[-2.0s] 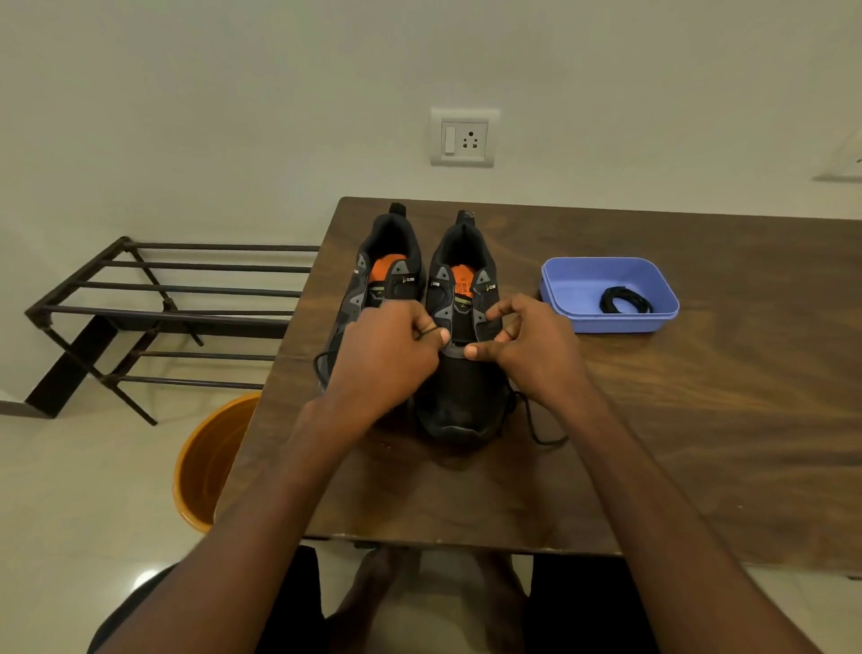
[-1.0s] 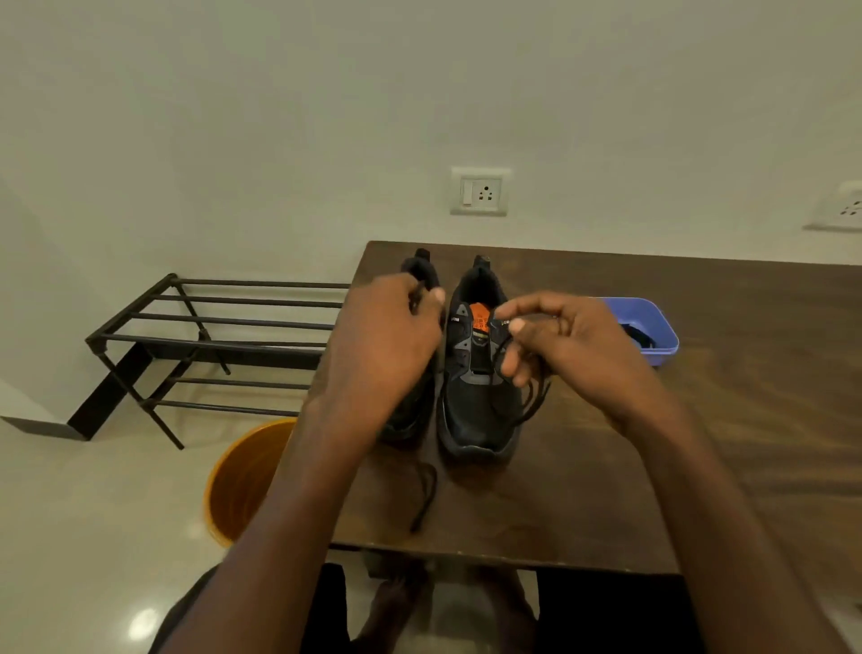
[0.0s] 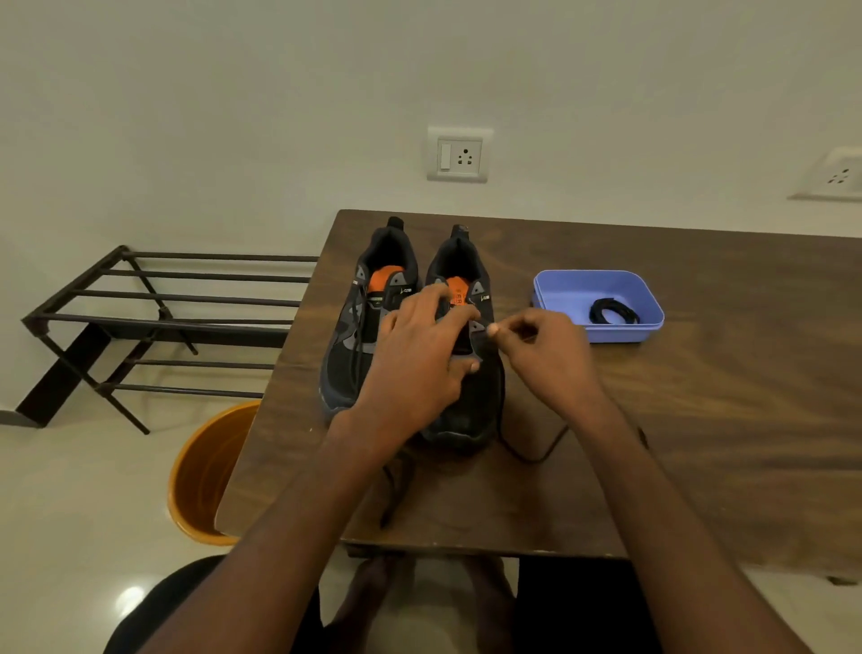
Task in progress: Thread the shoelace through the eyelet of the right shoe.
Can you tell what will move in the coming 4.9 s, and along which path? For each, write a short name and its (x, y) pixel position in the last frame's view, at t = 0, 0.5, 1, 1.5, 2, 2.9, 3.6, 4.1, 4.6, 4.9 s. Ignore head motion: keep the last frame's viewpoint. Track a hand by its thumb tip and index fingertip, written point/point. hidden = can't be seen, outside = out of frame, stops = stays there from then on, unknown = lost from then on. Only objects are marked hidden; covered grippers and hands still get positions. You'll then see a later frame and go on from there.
black shoelace: (504, 425) (512, 398) (465, 330) (414, 336) (494, 369) (469, 330) (456, 320) (463, 306) (454, 329) (450, 332)
left hand: (477, 362)/(476, 309) (476, 377)/(457, 335) (450, 331)/(425, 289) (409, 229)/(404, 181) (469, 295)/(487, 319) (459, 318)/(458, 326) (458, 295)/(448, 275) (450, 323)/(442, 312) (448, 325)/(431, 327) (445, 325)/(435, 328)
right hand: (489, 325)/(492, 337) (517, 339)/(510, 348) (480, 323)/(471, 322) (493, 265)/(475, 253) (522, 271)/(513, 252) (473, 315)/(456, 305) (464, 323)/(460, 293) (477, 306)/(476, 290) (461, 329)/(459, 321) (453, 330)/(451, 324)

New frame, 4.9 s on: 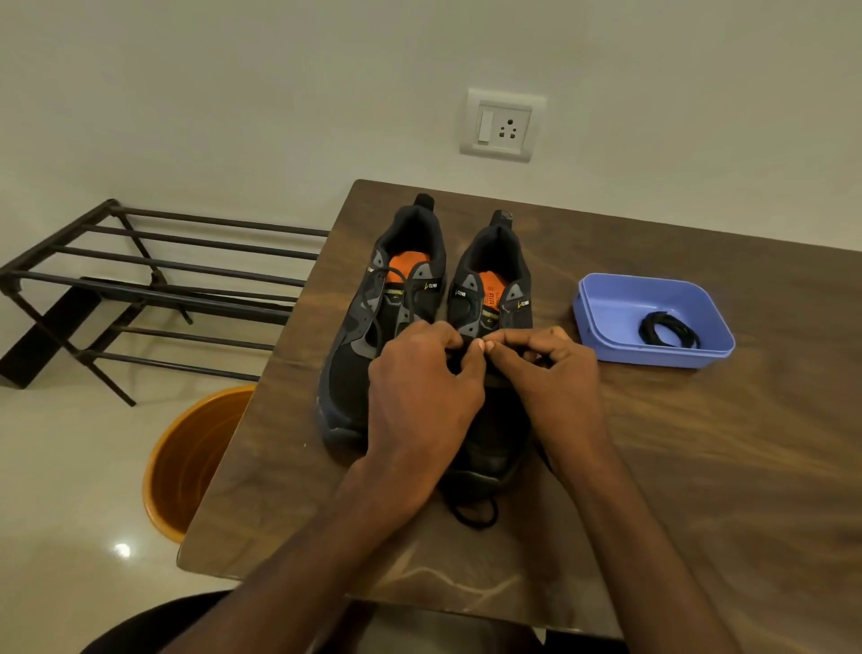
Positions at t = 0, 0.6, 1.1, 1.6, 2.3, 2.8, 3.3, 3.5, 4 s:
black shoelace: (485, 345) (473, 353) (444, 336) (442, 328) (468, 347) (464, 342) (444, 324) (441, 318) (457, 343)
left hand: (480, 338)/(466, 339) (458, 345)/(463, 341) (418, 262)/(426, 260) (418, 253)/(439, 263) (464, 326)/(456, 330) (453, 338)/(453, 338) (425, 284)/(427, 288) (424, 290)/(418, 291) (386, 270)/(374, 305)
right hand: (489, 343)/(487, 336) (481, 348)/(479, 341) (469, 378)/(487, 308) (467, 382)/(488, 304) (469, 381)/(488, 304) (469, 381)/(488, 304) (465, 364)/(474, 328) (421, 379)/(427, 349) (526, 306)/(515, 371)

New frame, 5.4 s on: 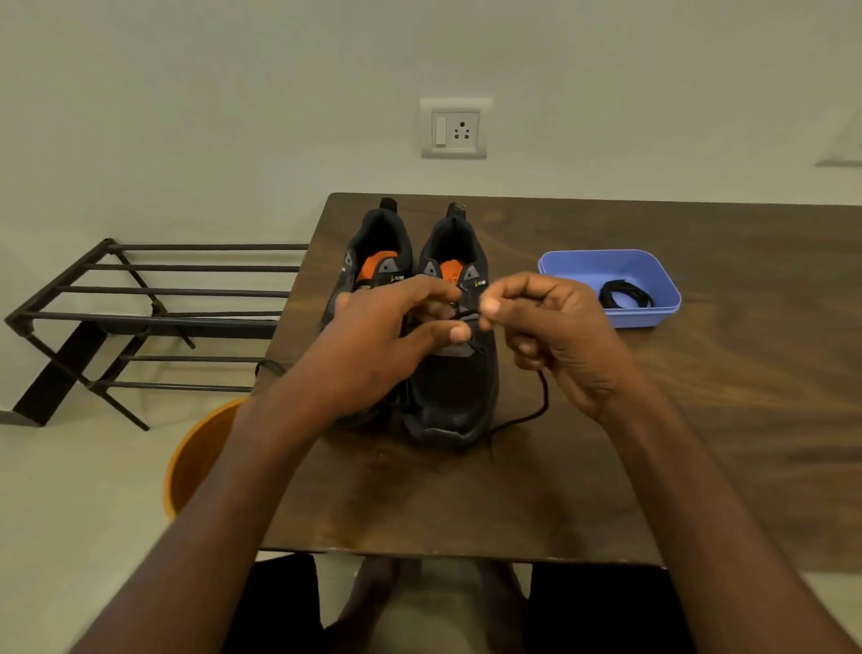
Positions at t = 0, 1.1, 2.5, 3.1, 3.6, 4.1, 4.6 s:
black shoelace: (471, 318) (444, 306) (452, 301) (458, 308) (465, 316) (463, 316) (435, 334)
left hand: (459, 335)/(463, 310) (466, 318)/(452, 254) (448, 298)/(449, 281) (450, 309)/(449, 303) (454, 320)/(460, 322) (454, 318)/(458, 321) (408, 308)/(428, 285)
right hand: (493, 308)/(490, 307) (476, 303)/(464, 298) (459, 299)/(480, 291) (472, 299)/(483, 300) (473, 298)/(482, 301) (467, 297)/(478, 308) (468, 328)/(473, 324)

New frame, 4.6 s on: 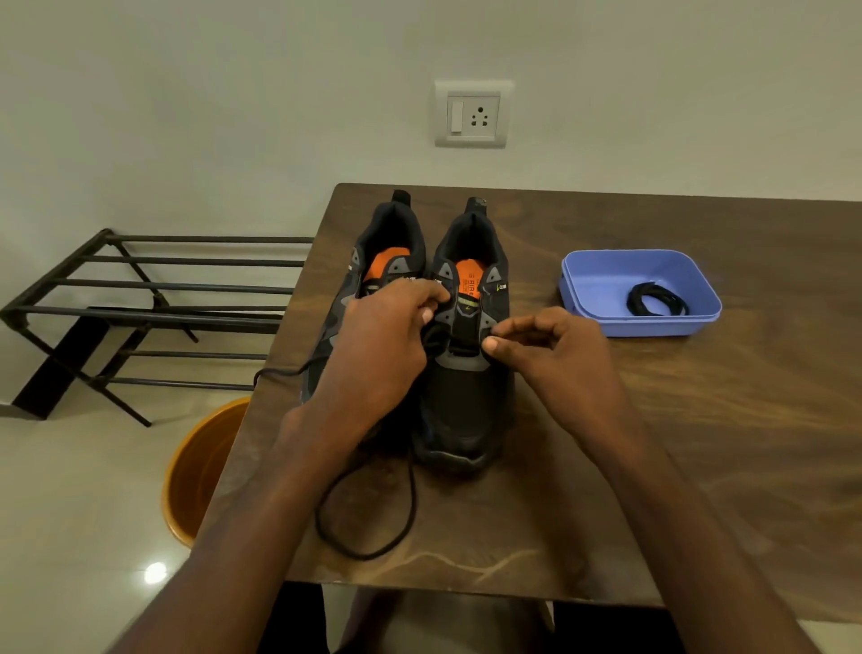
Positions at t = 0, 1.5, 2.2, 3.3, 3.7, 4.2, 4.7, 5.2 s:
black shoelace: (451, 344) (503, 327) (473, 339) (481, 337) (476, 338) (507, 333) (499, 335) (479, 331)
left hand: (422, 314)/(444, 289) (429, 327)/(441, 302) (428, 324)/(438, 302) (431, 326)/(438, 321) (436, 326)/(439, 323) (434, 327)/(435, 327) (432, 326)/(429, 331) (430, 244)/(455, 284)
right hand: (489, 338)/(494, 333) (550, 298)/(537, 302) (514, 329)/(503, 333) (523, 318)/(512, 326) (504, 320)/(505, 304) (575, 303)/(589, 277) (535, 311)/(523, 316) (495, 289)/(480, 265)

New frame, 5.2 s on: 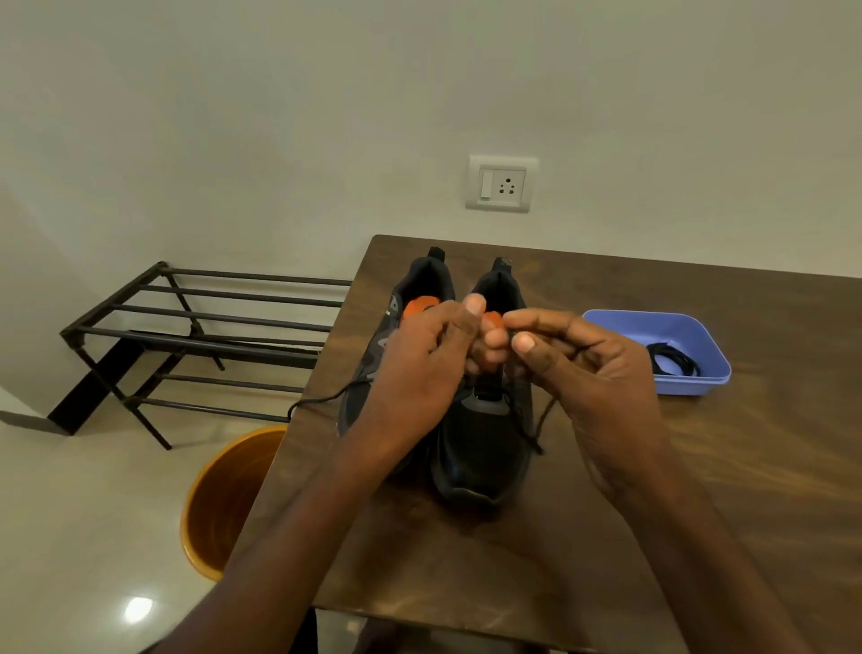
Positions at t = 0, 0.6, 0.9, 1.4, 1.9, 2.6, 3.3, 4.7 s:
black shoelace: (509, 378) (506, 368) (496, 360) (502, 362) (516, 348) (487, 363) (492, 361) (479, 371)
left hand: (470, 301)/(488, 335) (462, 326)/(473, 310) (483, 341)/(483, 324) (476, 337)/(478, 329) (463, 338)/(468, 334) (469, 351)/(486, 347) (458, 372)/(489, 337) (457, 369)/(486, 350)
right hand: (525, 342)/(513, 321) (601, 385)/(596, 357) (498, 362)/(489, 350) (524, 354)/(526, 311) (563, 356)/(557, 344) (499, 364)/(496, 334) (499, 362)/(498, 346) (489, 366)/(490, 351)

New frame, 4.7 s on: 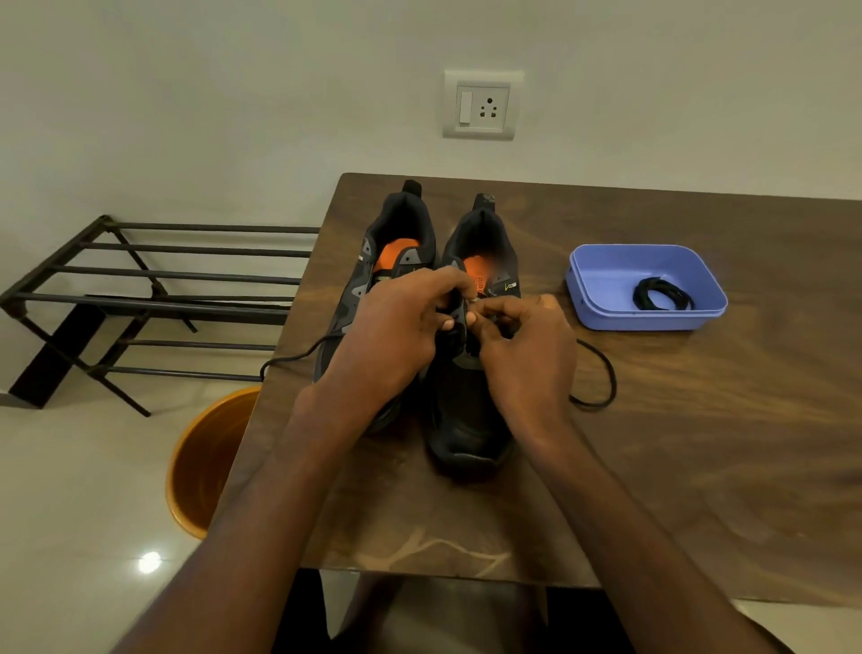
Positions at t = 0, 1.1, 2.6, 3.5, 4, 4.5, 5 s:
black shoelace: (465, 318) (446, 294) (452, 312) (428, 311) (556, 251) (504, 291) (504, 299)
left hand: (441, 317)/(472, 294) (405, 229)/(420, 239) (447, 300)/(450, 273) (398, 296)/(403, 276) (502, 237)/(522, 253) (499, 288)/(508, 291) (492, 296)/(497, 290)
right hand: (475, 312)/(476, 295) (447, 343)/(489, 268) (448, 350)/(481, 268) (457, 331)/(463, 324) (577, 234)/(549, 232) (524, 280)/(514, 279) (521, 291)/(507, 278)

